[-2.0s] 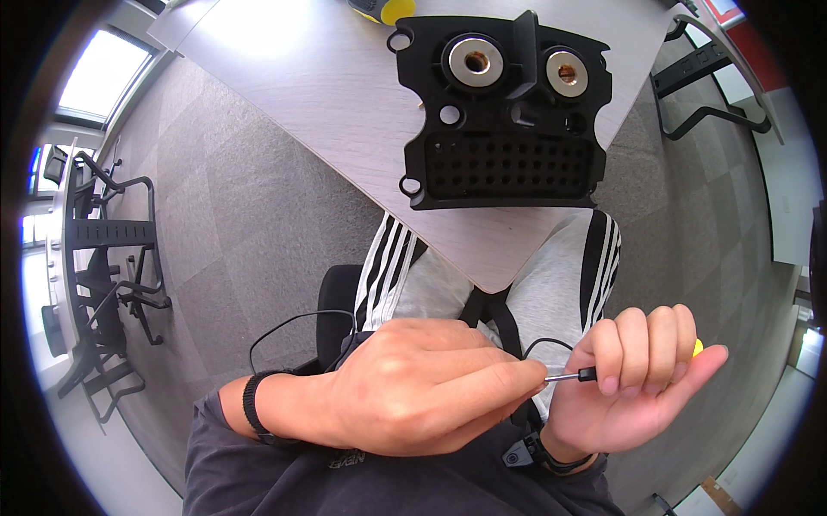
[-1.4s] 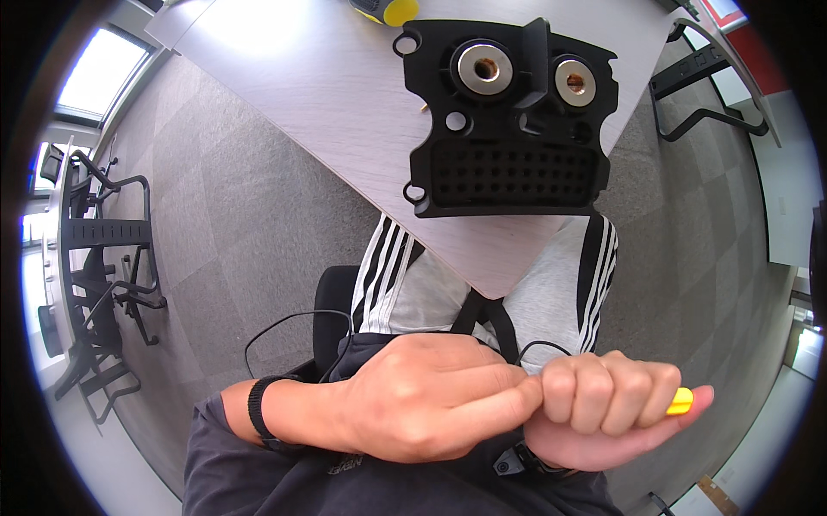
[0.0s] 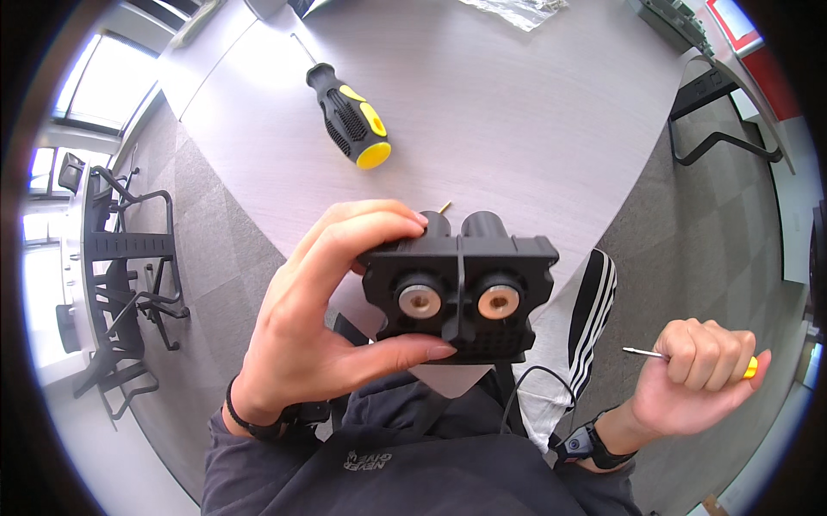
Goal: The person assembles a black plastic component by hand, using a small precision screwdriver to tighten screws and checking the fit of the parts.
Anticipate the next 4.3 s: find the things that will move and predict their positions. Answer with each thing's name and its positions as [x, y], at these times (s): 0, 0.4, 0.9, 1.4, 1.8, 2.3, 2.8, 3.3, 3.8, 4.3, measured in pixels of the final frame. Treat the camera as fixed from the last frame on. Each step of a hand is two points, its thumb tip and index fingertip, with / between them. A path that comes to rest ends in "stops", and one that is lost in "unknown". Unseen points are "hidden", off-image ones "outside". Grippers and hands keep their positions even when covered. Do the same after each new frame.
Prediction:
black plastic connector housing: [460, 290] [478, 327] [495, 362] [508, 362] [520, 364] [496, 393] [490, 393] [494, 394] [496, 390] [494, 387]
small yellow precision screwdriver: [691, 361] [689, 293] [687, 359] [658, 367] [678, 343] [648, 371] [623, 403] [613, 416] [611, 419] [592, 414]
left hand: [431, 353]/[413, 229] [436, 323]/[410, 317] [437, 367]/[443, 413] [476, 378]/[477, 431] [496, 371]/[499, 436] [449, 413]/[422, 418] [447, 409]/[424, 424] [450, 420]/[428, 431] [445, 422]/[429, 427] [443, 410]/[433, 421]
right hand: [768, 344]/[721, 382] [779, 240]/[727, 276] unknown

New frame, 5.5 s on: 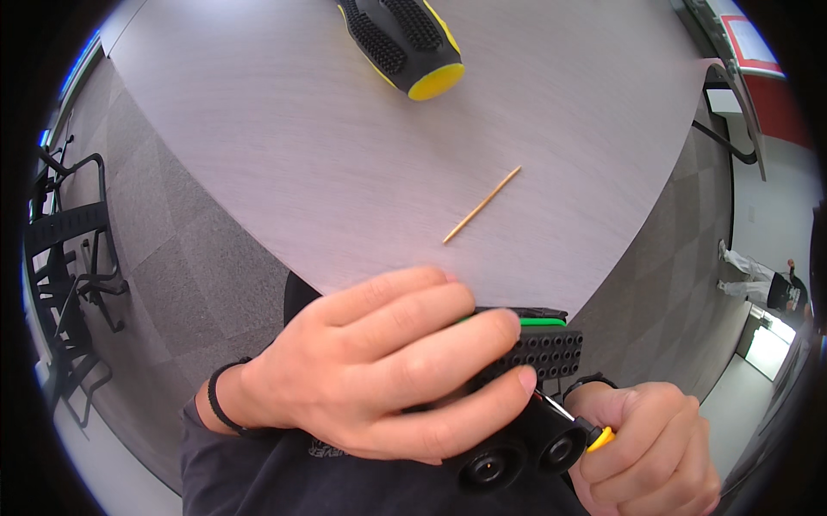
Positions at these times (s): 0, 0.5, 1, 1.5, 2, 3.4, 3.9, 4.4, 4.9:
black plastic connector housing: [510, 393] [525, 402] [534, 405] [541, 398] [533, 404] [531, 373] [493, 317] [572, 350] [571, 392]
small yellow precision screwdriver: [603, 441] [612, 468] [615, 468] [621, 432] hidden [684, 445] [662, 447] [647, 460] [641, 466]
left hand: [473, 373]/[512, 373] [498, 398]/[531, 406] [508, 393]/[545, 403] [542, 397]/[567, 403] [524, 405]/[543, 404] [526, 361]/[525, 355] [422, 451]/[426, 273] [462, 433]/[502, 340] [502, 509]/[509, 354]
right hand: outside/[639, 513] outside/[649, 515] outside [719, 495]/[669, 500] unknown

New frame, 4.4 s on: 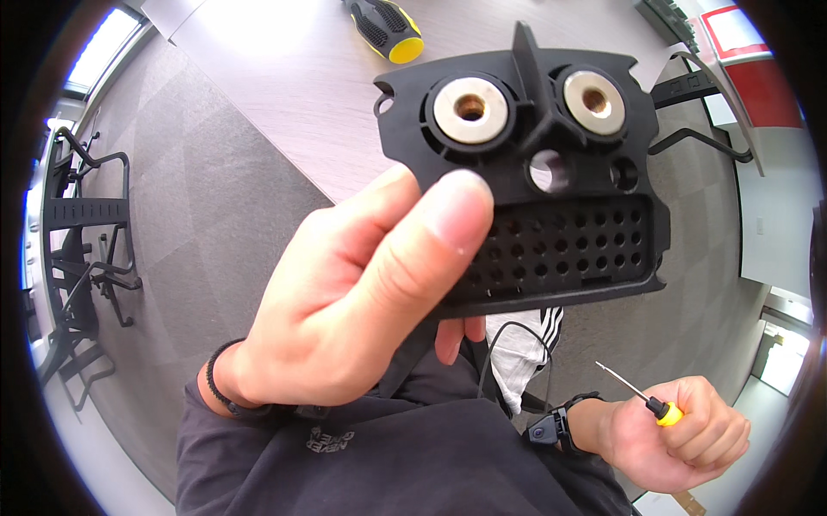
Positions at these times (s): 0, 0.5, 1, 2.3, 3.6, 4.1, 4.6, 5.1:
black plastic connector housing: [527, 181] [536, 216] [531, 217] [504, 194] [423, 49] [452, 18] outside outside
small yellow precision screwdriver: [668, 414] [662, 422] [662, 430] [563, 328] [604, 102] [595, 59] outside outside
left hand: [427, 172]/[484, 226] [478, 291]/[491, 237] [477, 319]/[493, 241] [441, 245]/[443, 207] [396, 131]/outside [436, 116]/outside [387, 50]/outside outside
right hand: [733, 449]/[697, 462] [731, 455]/[693, 467] [732, 466]/[691, 476] [509, 381]/[587, 202] [692, 87]/[690, 153] [686, 38]/[686, 105] unknown

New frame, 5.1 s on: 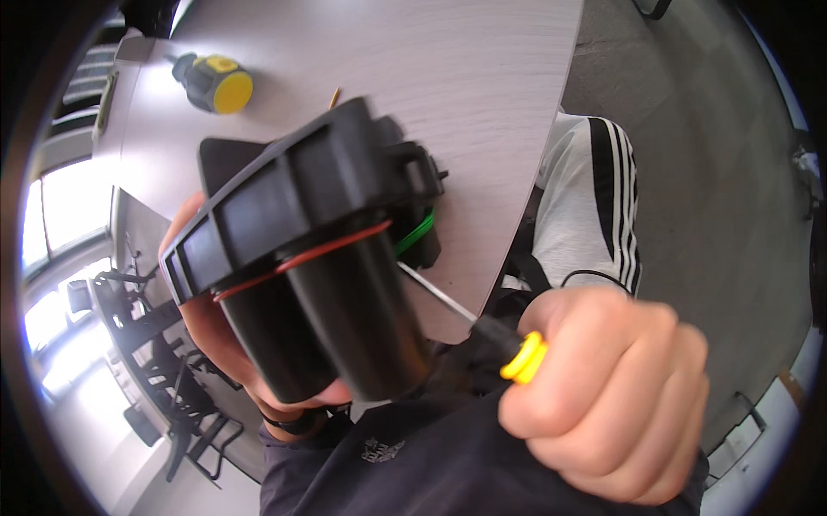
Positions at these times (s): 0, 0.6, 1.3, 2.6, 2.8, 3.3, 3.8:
black plastic connector housing: [317, 239] [330, 241] [456, 270] [489, 256] [471, 287] [471, 266] [456, 238]
small yellow precision screwdriver: [523, 357] [502, 353] [592, 336] [644, 267] [641, 279] [604, 295] [597, 209]
left hand: [337, 397]/[186, 234] [257, 398]/[226, 252] [466, 345]/[374, 218] [510, 313]/[432, 204] [502, 333]/[426, 251] [501, 330]/[426, 216] [526, 310]/[444, 161]
right hand: [603, 471]/[606, 425] [604, 436]/[577, 419] [729, 359]/[653, 382] [760, 334]/[719, 356] [753, 345]/[710, 364] [705, 391]/[670, 385] [753, 213]/[719, 251]

